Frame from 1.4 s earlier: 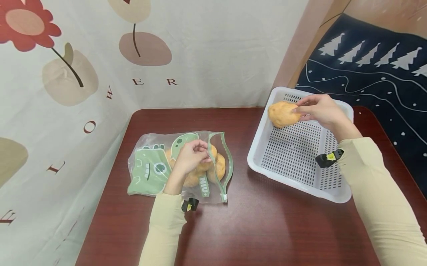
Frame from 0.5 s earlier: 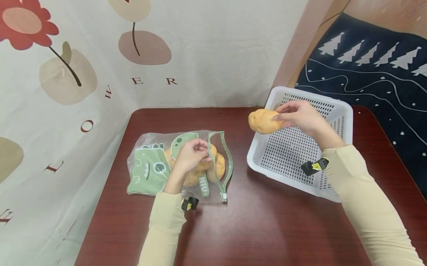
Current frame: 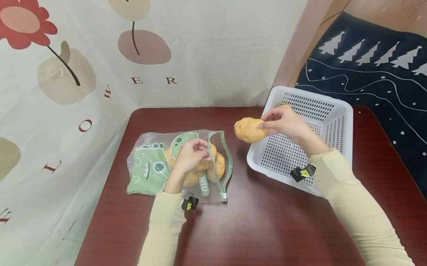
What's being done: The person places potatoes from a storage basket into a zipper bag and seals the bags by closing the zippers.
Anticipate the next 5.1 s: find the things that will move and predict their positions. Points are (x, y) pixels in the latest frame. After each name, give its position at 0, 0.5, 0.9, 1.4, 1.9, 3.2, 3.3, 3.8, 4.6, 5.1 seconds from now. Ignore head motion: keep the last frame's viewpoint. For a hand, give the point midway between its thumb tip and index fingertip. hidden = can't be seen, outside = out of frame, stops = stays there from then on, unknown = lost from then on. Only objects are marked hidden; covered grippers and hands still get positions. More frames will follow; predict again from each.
bumpy yellow potato: (251, 130) (238, 141) (232, 146) (229, 148) (224, 146) (211, 141) stops
right hand: (255, 125) (241, 136) (235, 141) (231, 144) (226, 143) (213, 144) (214, 144) (216, 139) (221, 132) (229, 126)

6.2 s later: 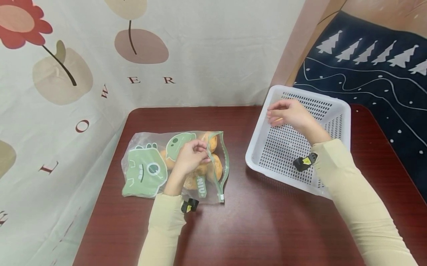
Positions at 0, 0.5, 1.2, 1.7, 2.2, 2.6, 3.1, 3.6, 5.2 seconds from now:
oblong yellow potato: (280, 114) (280, 114) (280, 114) (280, 114) (280, 114) (280, 114) (280, 114) (280, 115) (280, 124)
right hand: (263, 112) (276, 114) (282, 119) (282, 119) (283, 114) (286, 111) (286, 110) (287, 110) (290, 120)

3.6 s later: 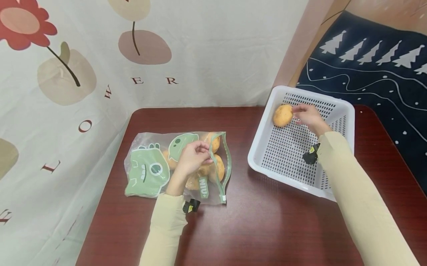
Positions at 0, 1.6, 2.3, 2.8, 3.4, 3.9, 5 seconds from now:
oblong yellow potato: (283, 115) (283, 125) (284, 124) (283, 124) (283, 125) (283, 126) (290, 123)
right hand: (289, 111) (293, 121) (289, 124) (288, 124) (286, 124) (286, 125) (294, 120)

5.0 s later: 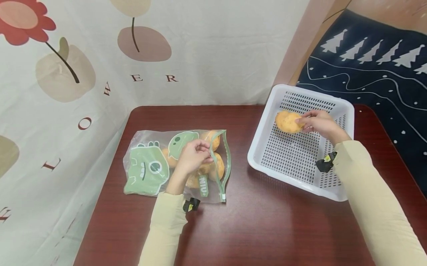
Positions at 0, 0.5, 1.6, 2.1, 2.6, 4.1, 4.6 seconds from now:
bumpy yellow potato: (212, 140) (212, 140) (212, 140) (212, 140) (212, 140) (206, 138) (203, 138)
oblong yellow potato: (290, 122) (288, 117) (267, 120) (248, 136) (234, 148) (221, 153) (220, 153)
right hand: (293, 119) (292, 113) (271, 115) (252, 131) (237, 144) (222, 151) (220, 150)

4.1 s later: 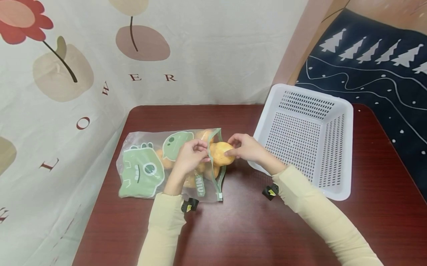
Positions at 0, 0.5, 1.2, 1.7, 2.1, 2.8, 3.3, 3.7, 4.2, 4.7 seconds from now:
bumpy yellow potato: (205, 138) (202, 138) (199, 137) (197, 138) (195, 138) (193, 138) hidden hidden hidden hidden
oblong yellow potato: (220, 153) (219, 152) (216, 151) (213, 152) (210, 153) (207, 152) hidden hidden hidden hidden
right hand: (221, 150) (219, 149) (216, 148) (212, 149) (208, 151) (205, 150) (205, 152) (206, 154) (210, 154) (211, 162)

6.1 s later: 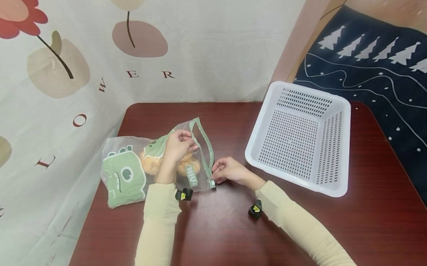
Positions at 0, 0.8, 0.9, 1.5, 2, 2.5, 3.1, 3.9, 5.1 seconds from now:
clear zipper bag with green cartoon print: (159, 164) (160, 163) (160, 163) (169, 157) (180, 153) (190, 154) (196, 155) (208, 155) (214, 151)
left hand: (186, 138) (183, 134) (183, 133) (176, 121) (173, 113) (166, 104) (165, 90) (181, 90) (179, 89)
right hand: (206, 176) (206, 170) (205, 168) (212, 147) (217, 135) (220, 128) (229, 130) (239, 128) (246, 112)

